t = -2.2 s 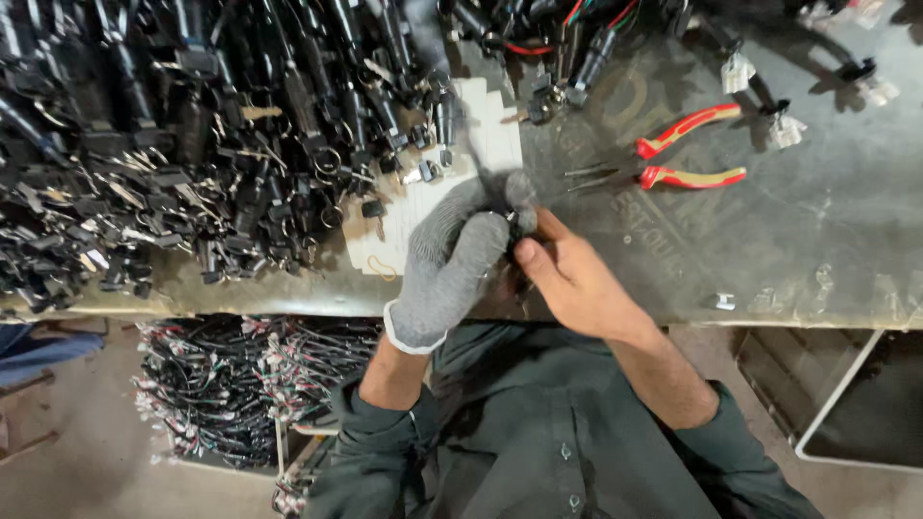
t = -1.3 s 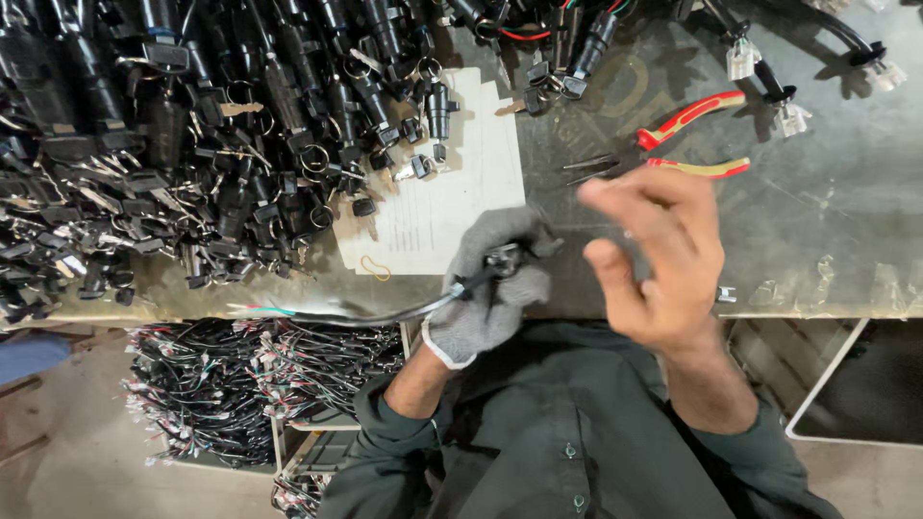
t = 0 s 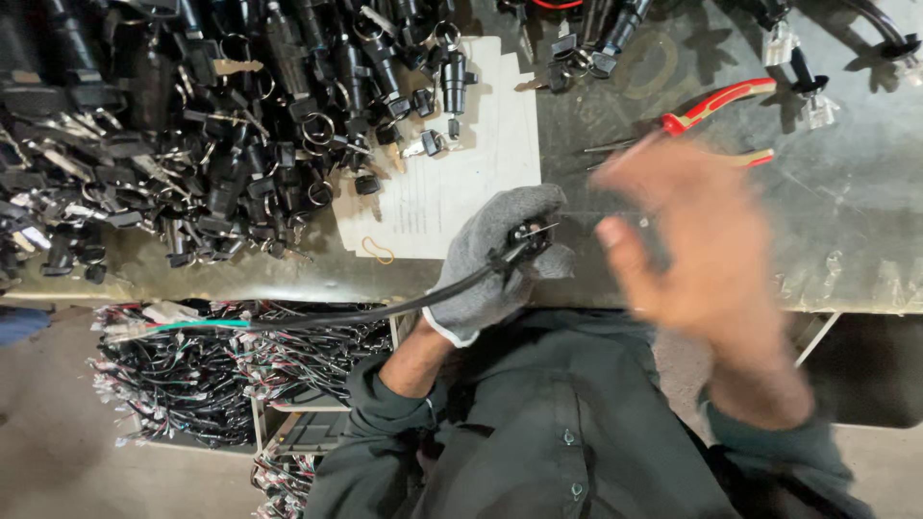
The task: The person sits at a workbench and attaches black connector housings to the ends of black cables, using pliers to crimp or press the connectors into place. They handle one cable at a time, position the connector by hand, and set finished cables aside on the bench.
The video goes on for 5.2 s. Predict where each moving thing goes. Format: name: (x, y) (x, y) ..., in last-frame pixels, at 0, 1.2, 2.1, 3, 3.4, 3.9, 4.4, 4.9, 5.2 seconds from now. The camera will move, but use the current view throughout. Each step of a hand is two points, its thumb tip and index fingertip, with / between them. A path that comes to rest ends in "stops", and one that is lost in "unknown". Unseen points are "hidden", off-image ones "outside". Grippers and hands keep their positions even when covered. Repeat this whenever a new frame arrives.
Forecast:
red and yellow needle-nose pliers: (663, 137) (690, 227) (632, 286) (679, 147) stops
black ignition switch with cable: (425, 300) (456, 313) (533, 344) (408, 201) (489, 208) (456, 276) (460, 239) (465, 235) (457, 210)
left hand: (534, 239)/(543, 201) (583, 288)/(586, 238) (545, 249)/(542, 215) (500, 226)/(493, 164) (500, 239)/(505, 225) (550, 272)/(531, 244) (548, 256)/(550, 235) (550, 270)/(524, 168) (552, 250)/(522, 161)
right hand: (598, 220)/(605, 170) (688, 200)/(776, 182) (642, 297)/(675, 296) (631, 172)/(707, 125) (571, 237)/(578, 192) (567, 253)/(563, 214) (566, 266)/(574, 214) (558, 270)/(562, 227) (543, 255)/(539, 231)

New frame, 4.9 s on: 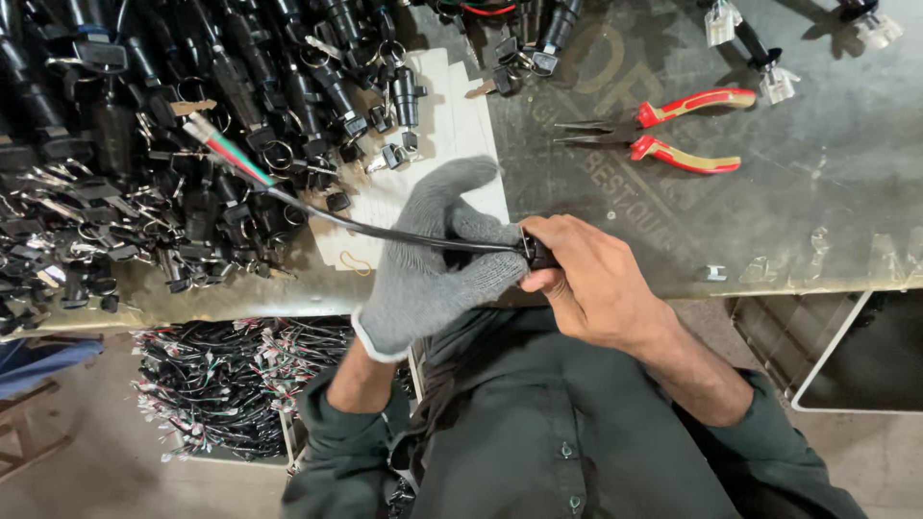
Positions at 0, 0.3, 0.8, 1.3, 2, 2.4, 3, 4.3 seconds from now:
red and yellow needle-nose pliers: (637, 133) (637, 133) (637, 133) (637, 133) (686, 155) (550, 247) (545, 250) (571, 264)
black ignition switch with cable: (433, 242) (424, 219) (435, 226) (457, 172) (537, 178) (555, 216) (527, 205) (584, 230)
left hand: (516, 270)/(482, 173) (515, 251)/(479, 166) (524, 282)/(520, 263) (506, 242)/(516, 227) (498, 266)/(517, 236) (488, 294)/(478, 237) (522, 290)/(478, 221) (540, 330)/(539, 237)
right hand: (532, 269)/(528, 227) (517, 256)/(513, 231) (523, 254)/(538, 259) (520, 237)/(506, 219) (646, 178)/(650, 153) (523, 248)/(538, 214) (540, 258)/(547, 230) (499, 256)/(534, 236)

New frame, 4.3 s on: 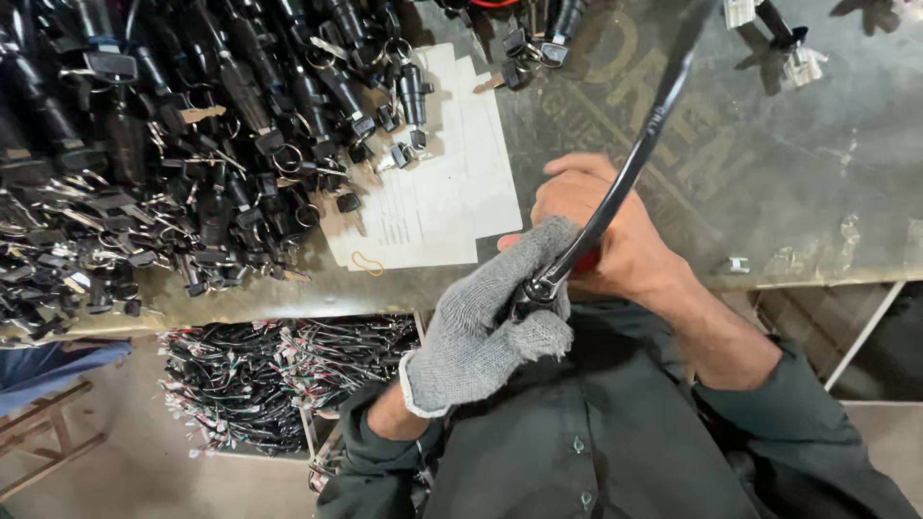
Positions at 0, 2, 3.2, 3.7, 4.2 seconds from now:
red and yellow needle-nose pliers: (586, 259) (577, 113) stops
black ignition switch with cable: hidden hidden (475, 302) (571, 242) (522, 155)
left hand: (555, 327)/(552, 232) (488, 208)/(459, 157) (339, 275)/(411, 243) (592, 364)/(599, 336) (513, 206)/(540, 185)
right hand: (512, 252)/(547, 231) outside (513, 301)/(519, 285) (640, 373)/(607, 346) (748, 108)/(698, 75)

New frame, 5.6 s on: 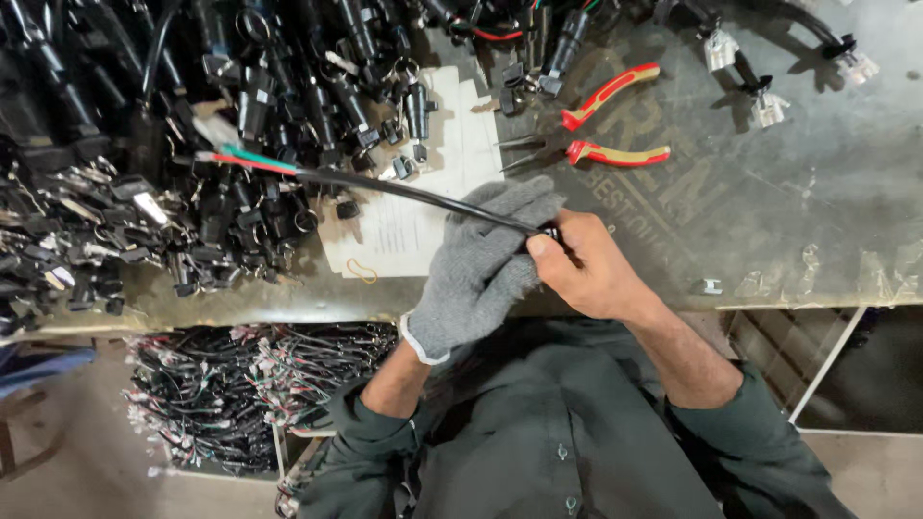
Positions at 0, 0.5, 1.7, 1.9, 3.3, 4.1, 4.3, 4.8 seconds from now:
red and yellow needle-nose pliers: (568, 140) (568, 140) (585, 181) (578, 170) stops
black ignition switch with cable: (469, 211) (489, 182) (533, 187) (548, 249) (532, 237) (528, 247) (514, 247) (538, 220)
left hand: (542, 275)/(550, 212) (540, 247)/(553, 233) (526, 289)/(499, 189) (514, 290)/(497, 197) (518, 282)/(503, 219) (517, 284)/(502, 224) (507, 276)/(502, 225) (491, 270)/(504, 260)
right hand: (535, 251)/(542, 253) (545, 256)/(535, 214) (547, 209)/(581, 147) (551, 251)/(547, 214) (566, 237)/(548, 233) (529, 254)/(522, 237) (531, 251)/(518, 242) (538, 230)/(595, 157)

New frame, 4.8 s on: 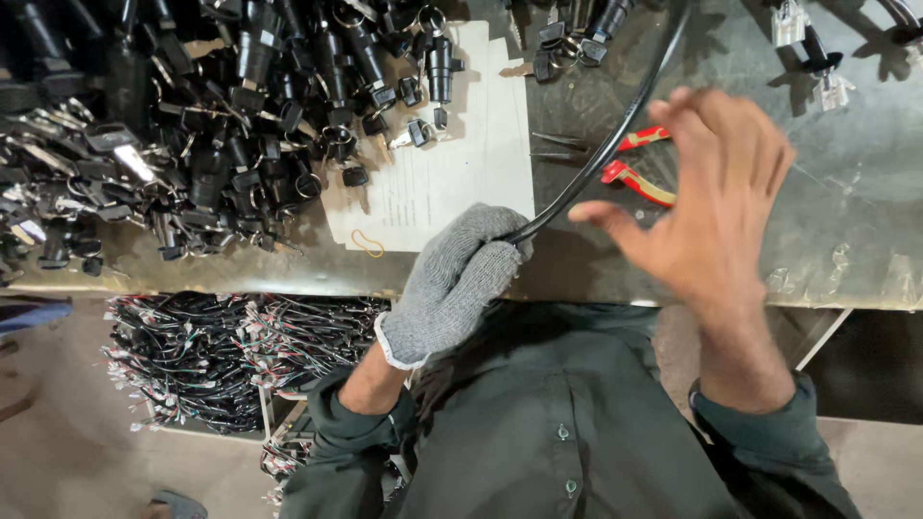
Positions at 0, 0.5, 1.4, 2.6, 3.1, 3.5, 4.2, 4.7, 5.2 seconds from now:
red and yellow needle-nose pliers: (611, 157) (659, 224) (564, 245) (590, 263) (606, 274) (600, 271) (597, 267) (627, 159) (631, 141)
black ignition switch with cable: (562, 200) (567, 187) (548, 208) (562, 215) (613, 260) (617, 252) (628, 259) (331, 168) hidden
left hand: (508, 251)/(522, 241) (498, 240)/(531, 214) (547, 291)/(513, 201) (523, 273)/(537, 214) (562, 334)/(573, 230) (571, 332)/(572, 225) (577, 347)/(591, 242) (356, 263)/(358, 221) (545, 214)/(518, 142)
right hand: (563, 212)/(635, 135) (578, 265)/(574, 236) (547, 259)/(554, 219) (555, 267)/(591, 246) (536, 244)/(574, 231) (560, 274)/(577, 242) (523, 265)/(572, 243) (580, 207)/(632, 106) unknown

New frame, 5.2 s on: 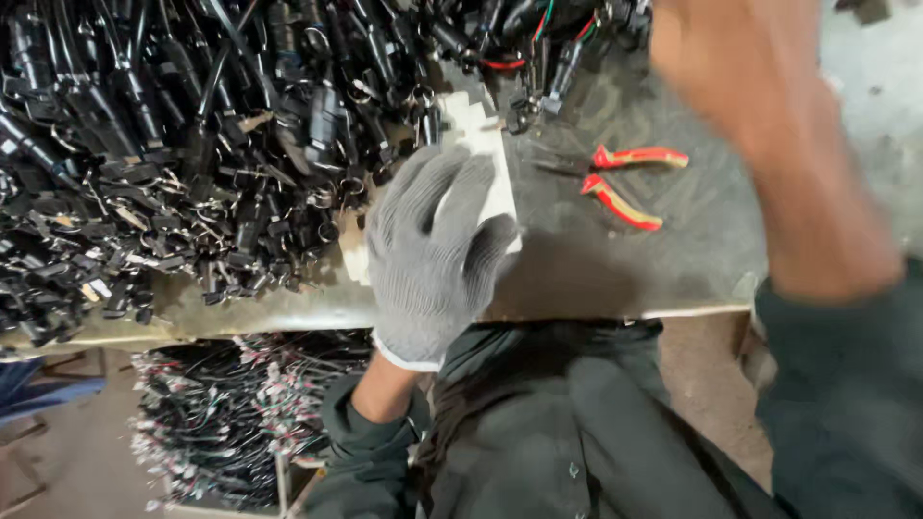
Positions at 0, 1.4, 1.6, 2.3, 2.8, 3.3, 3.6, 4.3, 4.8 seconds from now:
red and yellow needle-nose pliers: (593, 172) (593, 172) (593, 172) (593, 172) (593, 172) (593, 172) (593, 172) (593, 172) (647, 167)
black ignition switch with cable: hidden (645, 336) (673, 332) (482, 254) (459, 260) (477, 234) (470, 233) (495, 181) (557, 201)
left hand: (523, 230)/(489, 170) (614, 355)/(625, 338) (643, 366)/(649, 338) (508, 255)/(503, 220) (533, 275)/(490, 196) (542, 269)/(542, 243) (531, 286)/(543, 231) (510, 240)/(522, 197) (518, 258)/(524, 236)

